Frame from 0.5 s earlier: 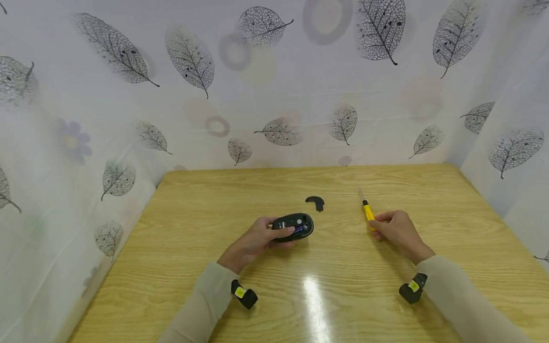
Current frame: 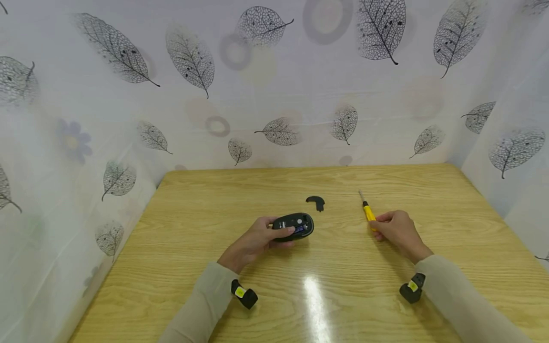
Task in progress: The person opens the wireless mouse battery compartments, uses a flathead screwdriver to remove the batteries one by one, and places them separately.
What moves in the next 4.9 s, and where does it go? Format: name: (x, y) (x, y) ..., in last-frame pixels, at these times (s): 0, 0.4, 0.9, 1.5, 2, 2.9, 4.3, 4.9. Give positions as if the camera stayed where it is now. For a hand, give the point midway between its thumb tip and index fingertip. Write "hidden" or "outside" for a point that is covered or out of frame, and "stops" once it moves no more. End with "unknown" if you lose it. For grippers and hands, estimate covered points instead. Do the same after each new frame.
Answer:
right hand: (372, 225) (370, 227) (368, 227) (368, 228) (375, 214) (326, 218) (314, 231) (313, 231)

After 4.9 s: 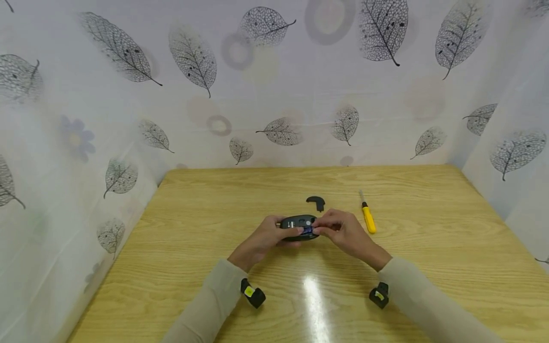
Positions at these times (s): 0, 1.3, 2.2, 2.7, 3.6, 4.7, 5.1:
black wireless mouse: (299, 228) (298, 228) (297, 227) (291, 228) (290, 236) stops
blue battery: (305, 231) (305, 230) (308, 228) (322, 214) (340, 209) stops
left hand: (300, 228) (298, 227) (295, 227) (289, 226) (286, 232) stops
right hand: (313, 230) (311, 230) (316, 225) (329, 213) (347, 208) stops

